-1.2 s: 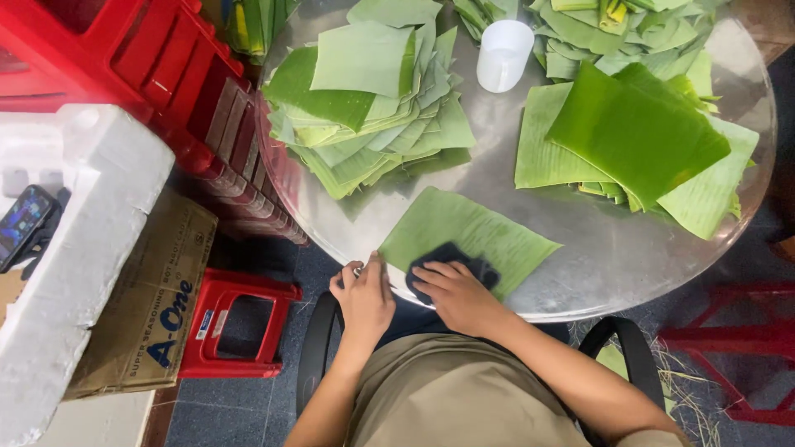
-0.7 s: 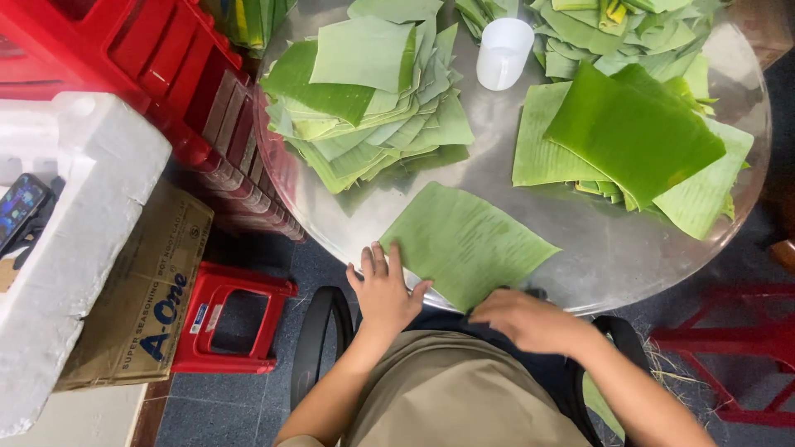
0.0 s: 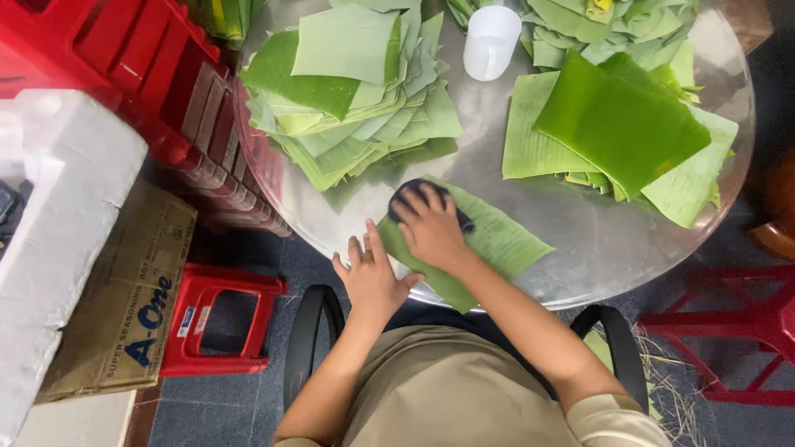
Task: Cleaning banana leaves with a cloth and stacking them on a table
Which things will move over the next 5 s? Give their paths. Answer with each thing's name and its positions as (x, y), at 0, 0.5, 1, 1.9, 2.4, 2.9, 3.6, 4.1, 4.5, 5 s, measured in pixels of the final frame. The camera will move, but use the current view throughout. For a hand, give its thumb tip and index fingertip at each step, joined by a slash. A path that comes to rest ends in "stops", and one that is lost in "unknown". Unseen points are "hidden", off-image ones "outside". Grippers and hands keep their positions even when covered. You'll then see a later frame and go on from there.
dark blue cloth: (425, 205) (439, 194) (445, 196) (480, 228) (424, 199) (460, 194) (511, 244) (531, 242) (450, 215) (544, 241)
left hand: (419, 282)/(366, 222) (421, 284)/(378, 231) (420, 281)/(382, 240) (418, 281)/(382, 241) (420, 281)/(376, 243) (419, 280)/(375, 242) (423, 287)/(376, 244) (463, 320)/(456, 305) (446, 314)/(449, 298) (444, 318)/(448, 302)
right hand: (401, 227)/(394, 207) (417, 208)/(412, 188) (421, 210)/(419, 190) (457, 250)/(446, 232) (397, 214)/(393, 196) (435, 207)/(429, 189) (482, 270)/(472, 245) (505, 250)/(505, 235) (427, 228)/(415, 211) (517, 258)/(514, 240)

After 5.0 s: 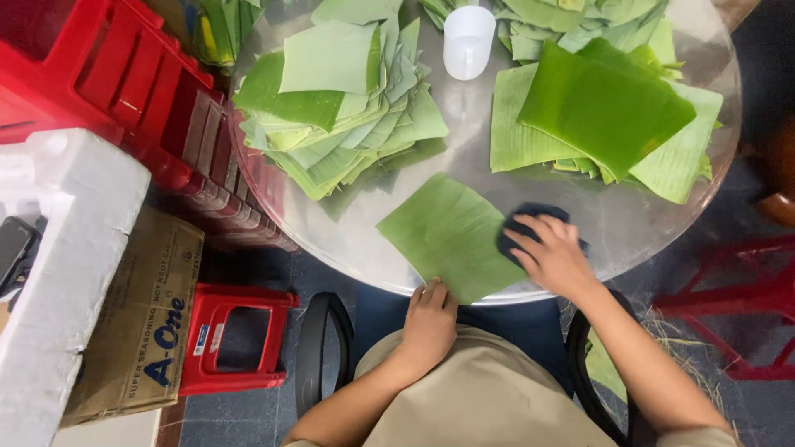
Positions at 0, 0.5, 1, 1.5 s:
dark blue cloth: (537, 232) (671, 262) (428, 225) (426, 207)
green banana leaf piece: (461, 237) (527, 217) (470, 233) (467, 234)
left hand: (446, 317)/(449, 301) (447, 194)/(447, 187) (391, 225)/(394, 226) (391, 233)/(394, 230)
right hand: (513, 251)/(507, 234) (696, 247)/(679, 240) (410, 234)/(407, 227) (406, 213)/(397, 204)

